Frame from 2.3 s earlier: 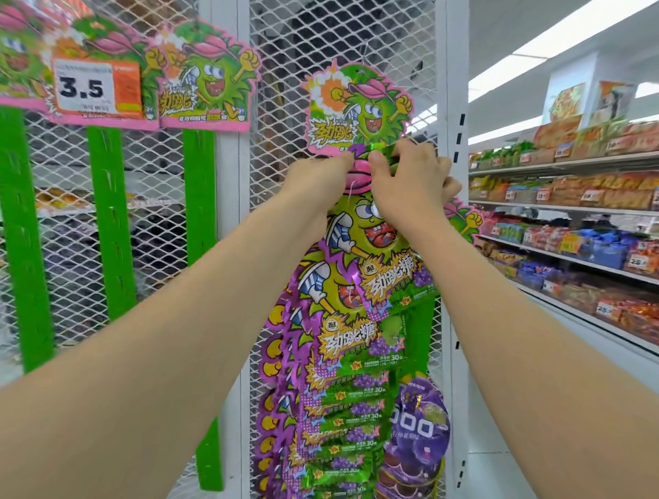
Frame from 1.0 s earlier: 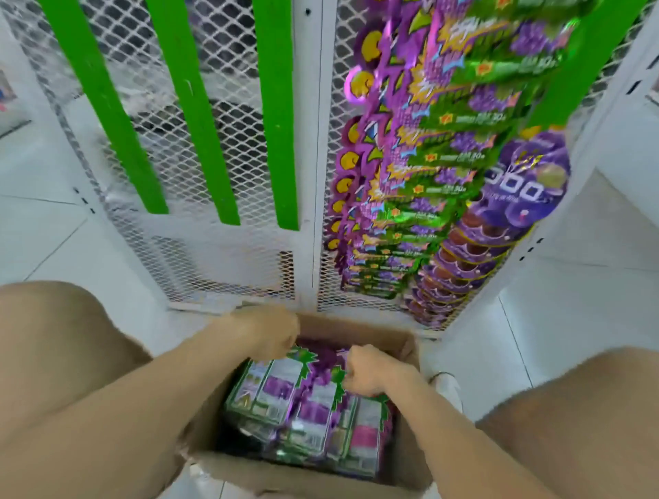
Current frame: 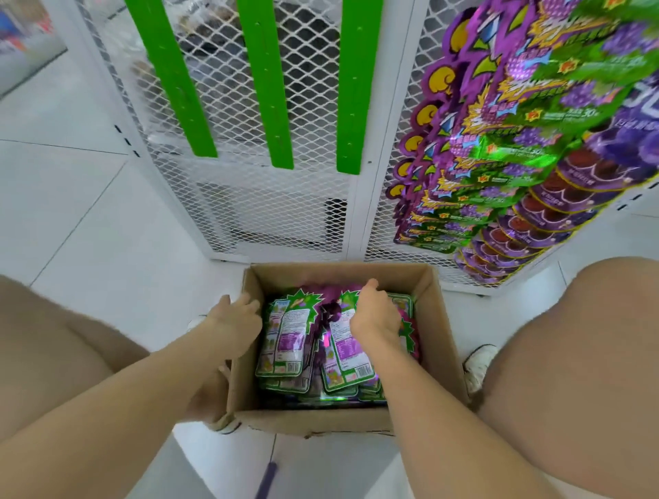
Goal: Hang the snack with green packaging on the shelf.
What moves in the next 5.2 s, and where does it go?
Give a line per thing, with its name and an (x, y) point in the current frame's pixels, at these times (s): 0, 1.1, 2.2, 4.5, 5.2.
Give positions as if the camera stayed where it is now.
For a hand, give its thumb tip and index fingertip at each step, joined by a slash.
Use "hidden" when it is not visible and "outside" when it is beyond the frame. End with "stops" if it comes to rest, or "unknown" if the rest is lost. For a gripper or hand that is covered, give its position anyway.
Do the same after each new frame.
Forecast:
green grape candy packet: (346, 342) (372, 195) (353, 252) (354, 173) (354, 173)
green grape candy packet: hidden (339, 339) (339, 339) (327, 326) (360, 255)
left hand: (245, 336)/(251, 322) (344, 139)/(331, 100) (351, 183)/(355, 201) (314, 258)/(309, 262) (333, 236)/(355, 232)
right hand: (368, 315)/(377, 287) (392, 156)/(391, 140) (377, 206)/(396, 224) (340, 305)/(347, 298) (391, 249)/(398, 226)

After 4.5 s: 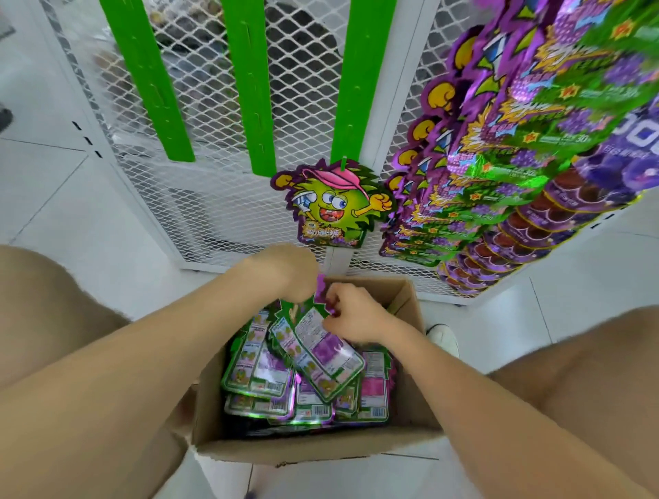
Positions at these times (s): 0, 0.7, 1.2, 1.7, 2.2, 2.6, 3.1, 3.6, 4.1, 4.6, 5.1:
green grape candy packet: (315, 348) (354, 275) (396, 244) (394, 246) (369, 226) (358, 228) (363, 213) (331, 182) (331, 182) (331, 182) hidden
green grape candy packet: (312, 406) (312, 406) (312, 406) (312, 406) (312, 406) (312, 406) (312, 406) (315, 377) (326, 314) (366, 288) (404, 219)
left hand: (300, 273)/(294, 277) (324, 252)/(346, 248) (373, 134)/(335, 108) (392, 124)/(353, 113) (379, 137)/(348, 173) (377, 146)/(335, 185) (329, 195)/(340, 141) (314, 306)/(316, 306) (338, 235)/(314, 276) (342, 230)/(357, 232) (355, 151)/(329, 101)
right hand: (327, 322)/(334, 315) (384, 266)/(390, 242) (396, 211)/(411, 228) (402, 200)/(397, 190) (397, 166)/(397, 177) (383, 161)/(396, 192) (390, 209)/(419, 191) (326, 351)/(349, 338) (323, 303)/(335, 304) (345, 282)/(358, 252) (391, 171)/(410, 191)

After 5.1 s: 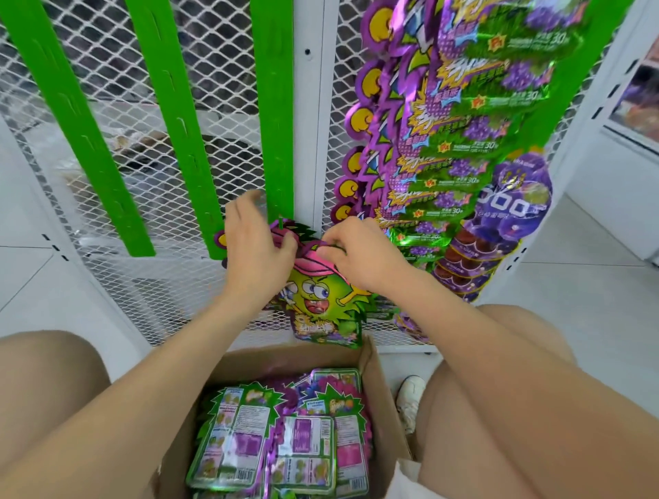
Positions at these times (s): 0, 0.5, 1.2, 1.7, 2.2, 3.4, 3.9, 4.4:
green grape candy packet: (321, 291) (301, 287) (273, 267) (269, 291) (276, 273) (267, 252) stops
green grape candy packet: (304, 453) (304, 453) (304, 453) (304, 453) (304, 453) (304, 453) (292, 454) (322, 385)
left hand: (288, 235)/(262, 200) (287, 220)/(282, 223) (267, 199)/(263, 232) (270, 208)/(265, 244) (272, 204)/(268, 241) (281, 332)/(285, 328) unknown
right hand: (321, 247)/(338, 262) (301, 244)/(310, 222) (300, 211)/(291, 194) (287, 229)/(296, 219) (298, 214)/(299, 203) (312, 369)/(318, 376) (298, 441)/(326, 407) (350, 339)/(327, 342)

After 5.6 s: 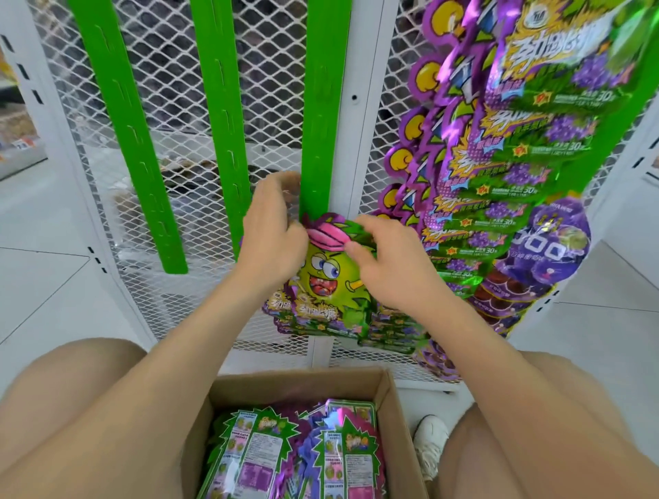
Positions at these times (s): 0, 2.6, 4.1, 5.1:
green grape candy packet: (329, 278) (306, 251) hidden hidden
green grape candy packet: hidden (259, 405) (334, 234) (310, 238)
left hand: (290, 229)/(300, 184) (264, 399)/(273, 373) (306, 176)/(309, 150) (293, 204)/(287, 160)
right hand: (346, 243)/(347, 234) (279, 375)/(273, 372) (341, 176)/(352, 163) (346, 209)/(358, 188)

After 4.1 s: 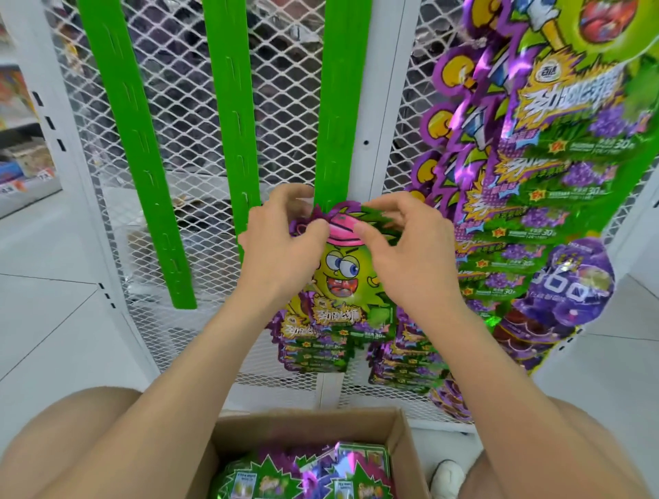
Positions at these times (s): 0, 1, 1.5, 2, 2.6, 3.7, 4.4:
green grape candy packet: (345, 273) (321, 277) (322, 268) stops
green, pink and blue candy packet: outside outside outside outside (282, 437) (311, 375) (255, 388)
green candy packet with pink label: (360, 488) (360, 488) (360, 488) outside outside stops
left hand: (320, 221)/(321, 194) (306, 247)/(299, 204) (295, 449)/(289, 459) (288, 460)/(276, 472) (279, 389)/(269, 373) (272, 272)/(234, 267) (257, 310)/(248, 337)
right hand: (354, 219)/(364, 206) (359, 252)/(371, 232) (355, 471)/(363, 484) outside/(340, 472) (314, 429)/(310, 405) (303, 334)/(315, 338) (259, 342)/(291, 356)

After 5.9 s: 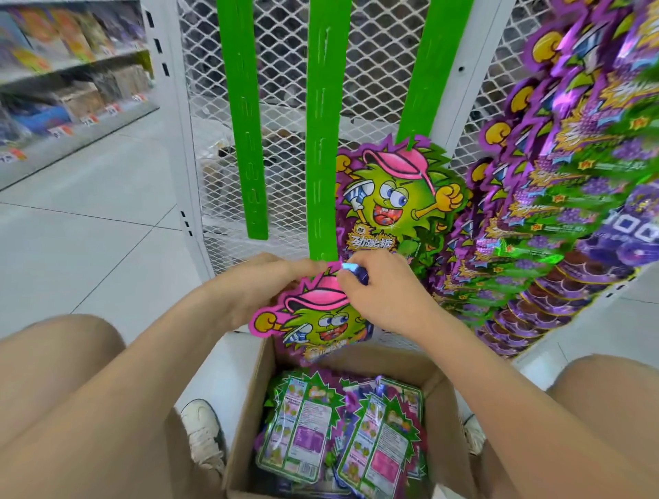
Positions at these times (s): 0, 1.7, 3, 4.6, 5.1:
green, pink and blue candy packet: (319, 319) (312, 272) stops
green grape candy packet: (300, 427) (297, 414) (412, 191) (396, 176) (396, 176)
left hand: (332, 269)/(316, 288) (290, 372)/(282, 371) (415, 125)/(409, 87) (371, 349)/(373, 342) unknown
right hand: (344, 267)/(364, 288) (307, 412)/(317, 415) (459, 123)/(454, 118) unknown

